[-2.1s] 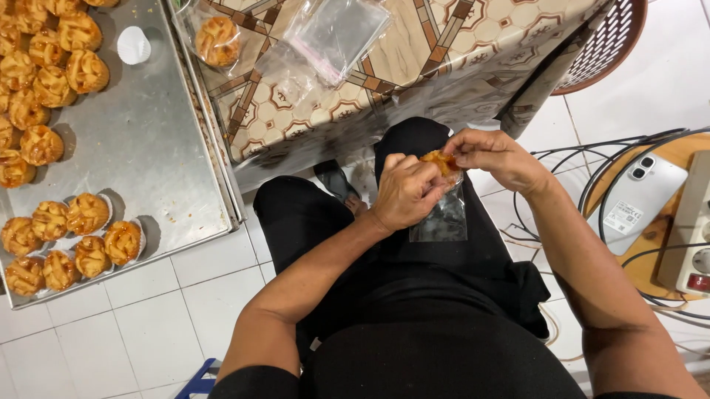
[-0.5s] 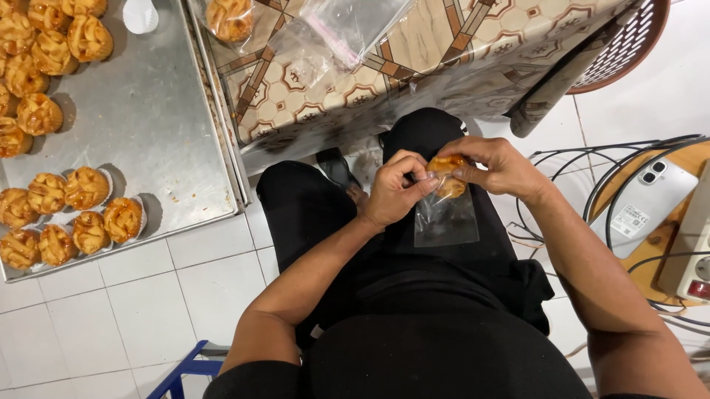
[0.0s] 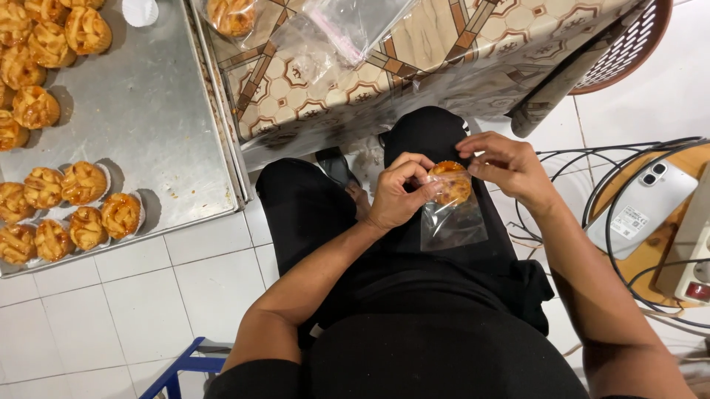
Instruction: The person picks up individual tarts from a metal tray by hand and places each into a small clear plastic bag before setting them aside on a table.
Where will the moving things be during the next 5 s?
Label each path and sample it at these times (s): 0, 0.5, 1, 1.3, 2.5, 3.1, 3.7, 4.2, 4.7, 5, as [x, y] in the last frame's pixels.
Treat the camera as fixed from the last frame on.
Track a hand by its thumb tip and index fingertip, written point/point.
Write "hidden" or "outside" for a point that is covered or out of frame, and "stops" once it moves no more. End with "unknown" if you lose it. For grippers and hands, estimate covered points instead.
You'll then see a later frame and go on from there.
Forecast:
lattice tart in white paper liner: [449, 183] [452, 188] [451, 187] [451, 192] [426, 177] [446, 196] [451, 188] [452, 189] [459, 188] [461, 187]
small clear plastic bag: [453, 213] [457, 221] [453, 219] [464, 219] [379, 182] [415, 176] [425, 170] [432, 168] [441, 167] [440, 166]
left hand: [442, 183]/[427, 185] [436, 193]/[429, 191] [438, 190]/[431, 189] [435, 185]/[429, 187] [416, 155]/[436, 152] [440, 174]/[466, 188] [427, 201]/[408, 183] [423, 182]/[431, 179] [439, 198]/[436, 187] [438, 190]/[436, 194]
right hand: [467, 170]/[459, 153] [465, 171]/[466, 174] [466, 182]/[468, 181] [468, 175]/[470, 181] [456, 191]/[466, 131] [450, 210]/[451, 169] [442, 191]/[453, 170] [441, 191]/[452, 171] [452, 191]/[458, 172] [456, 193]/[459, 175]

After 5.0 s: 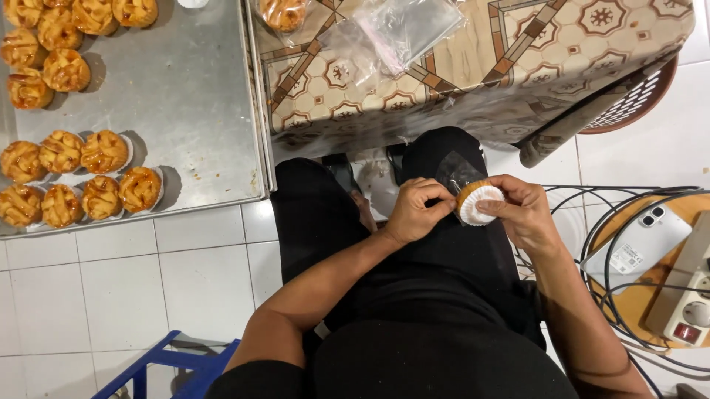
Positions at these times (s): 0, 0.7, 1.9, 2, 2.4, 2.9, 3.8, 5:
lattice tart in white paper liner: [479, 202] [478, 199] [478, 196] [481, 198] [461, 198] [443, 202] [446, 195] [490, 182]
small clear plastic bag: [461, 180] [460, 174] [443, 171] [443, 183] [444, 238] [432, 241] [436, 247] [444, 208]
left hand: [457, 202]/[455, 206] [449, 192]/[451, 191] [468, 212]/[483, 190] [469, 211]/[479, 184] [446, 200]/[447, 194] [425, 199]/[418, 188] [420, 228]/[419, 215] [452, 223]/[455, 219]
right hand: [474, 207]/[479, 190] [467, 206]/[475, 180] [478, 188]/[470, 179] [488, 177]/[473, 181] [492, 190]/[475, 167] [450, 194]/[446, 173] [452, 192]/[452, 172] [494, 190]/[499, 169]

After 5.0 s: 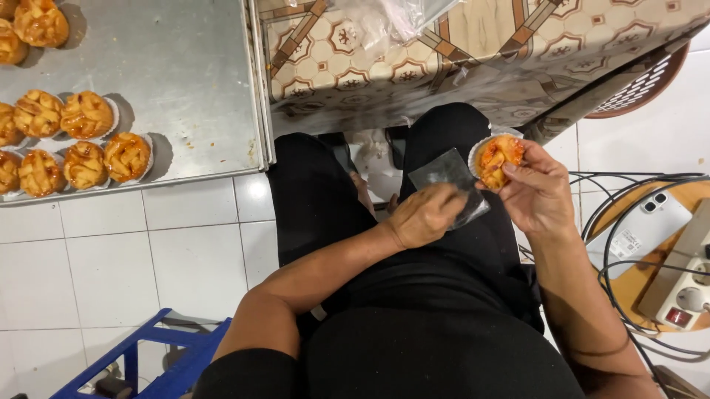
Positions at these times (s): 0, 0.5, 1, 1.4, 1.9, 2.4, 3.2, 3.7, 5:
lattice tart in white paper liner: [498, 161] [507, 166] [492, 153] [465, 169] [464, 161] [477, 180] [543, 181] [539, 180] [501, 181]
small clear plastic bag: [448, 187] [444, 162] [446, 205] [463, 217] [452, 212] [445, 219] [460, 222] [469, 162] [458, 163]
left hand: [456, 204]/[459, 199] [442, 176]/[445, 180] [440, 205]/[433, 202] [454, 213]/[450, 211] [444, 215]/[444, 209] [430, 219]/[432, 221] [450, 225]/[447, 232] [471, 169]/[462, 174] [469, 170]/[458, 176]
right hand: [503, 169]/[509, 148] [509, 179]/[517, 148] [498, 159]/[500, 132] [471, 167]/[468, 142] [499, 178]/[497, 126] [519, 184]/[525, 149] [525, 204]/[556, 162] [516, 190]/[540, 170] [483, 187]/[499, 185]

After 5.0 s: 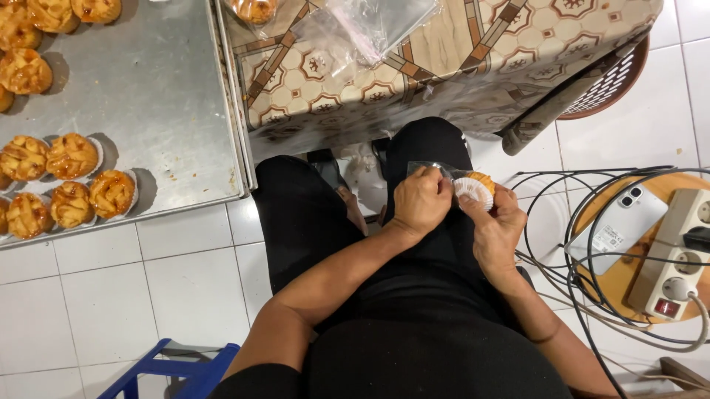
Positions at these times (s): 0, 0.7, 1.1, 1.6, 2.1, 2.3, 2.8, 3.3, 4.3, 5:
lattice tart in white paper liner: [475, 191] [465, 189] [461, 186] [511, 28] [453, 23] [448, 29] stops
small clear plastic bag: [435, 175] [443, 176] [423, 172] [413, 188] [360, 180] [372, 182] [353, 190] [328, 152] [297, 184] [324, 166]
left hand: [446, 181]/[436, 187] [438, 179]/[428, 183] [437, 180]/[429, 186] [398, 179]/[395, 190] [345, 155]/[350, 177] [372, 170]/[370, 178] [356, 173]/[347, 185] [302, 219]/[264, 189] [250, 158]/[249, 81] [318, 162]/[289, 91]
right hand: [459, 197]/[474, 194] [449, 199]/[464, 193] [449, 199]/[459, 192] [500, 34]/[516, 31] [443, 32]/outside [402, 152]/[384, 108] [368, 206]/[355, 211] [365, 170]/[361, 163] [325, 197]/[294, 157] [321, 199]/[289, 139]

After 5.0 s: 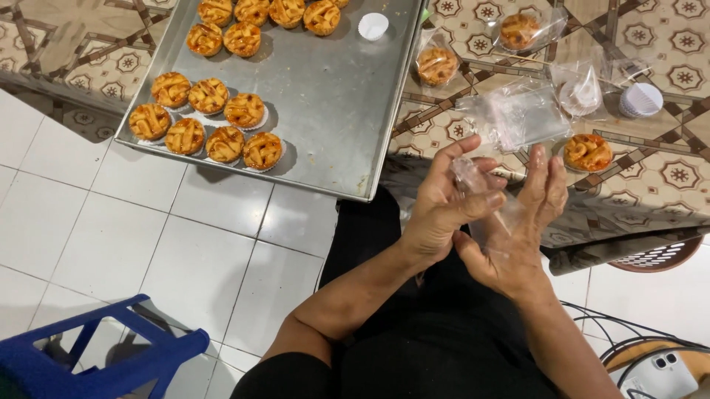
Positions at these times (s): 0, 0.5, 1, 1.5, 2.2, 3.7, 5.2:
lattice tart in white paper liner: [587, 153] [587, 153] [587, 153] [587, 153] [581, 152] [575, 142] [575, 142]
small clear plastic bag: [484, 205] [474, 209] [465, 209] [491, 207] [563, 200] [464, 175] [489, 192]
left hand: [496, 200]/[479, 142] [496, 191]/[473, 152] [476, 174]/[465, 158] [499, 161]/[501, 152] [559, 147]/[547, 145] [437, 134]/[457, 106] [457, 187]/[457, 169]
right hand: [457, 228]/[467, 174] [447, 228]/[457, 178] [456, 264]/[456, 216] [632, 149]/[630, 145] [576, 150]/[587, 145] [507, 200]/[507, 162] [497, 212]/[498, 212]

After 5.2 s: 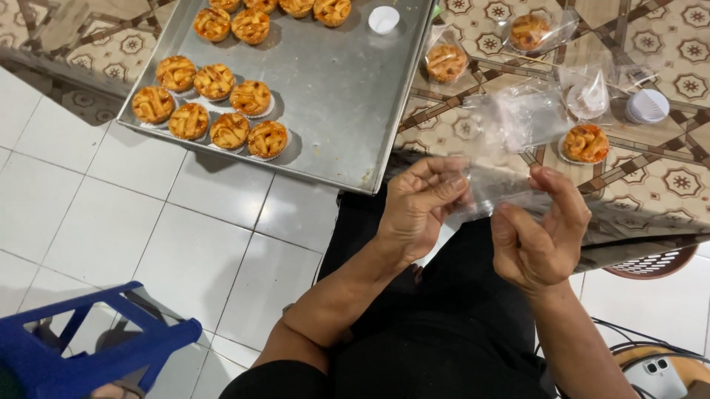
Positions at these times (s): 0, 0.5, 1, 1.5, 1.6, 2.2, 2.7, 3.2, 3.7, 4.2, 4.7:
small clear plastic bag: [496, 188] [421, 190] [369, 211] [357, 212] [355, 212] [365, 223] [366, 236] [364, 227] [347, 228] [353, 225] [356, 217]
left hand: [463, 182]/[464, 165] [414, 216]/[404, 209] [367, 216]/[365, 226] [348, 211]/[353, 235] [347, 210]/[350, 237] [352, 220]/[365, 238] [362, 225]/[348, 246] [356, 223]/[351, 249] [328, 212]/[330, 178] [335, 210]/[334, 176] [323, 196]/[340, 177]
right hand: [504, 208]/[505, 208] [434, 212]/[435, 215] [393, 232]/[394, 225] [397, 240]/[394, 230] [396, 241]/[395, 230] [385, 239]/[386, 231] [383, 233]/[379, 225] [382, 228]/[363, 207] [353, 251]/[341, 225] [348, 266]/[339, 219] [359, 247]/[349, 211]

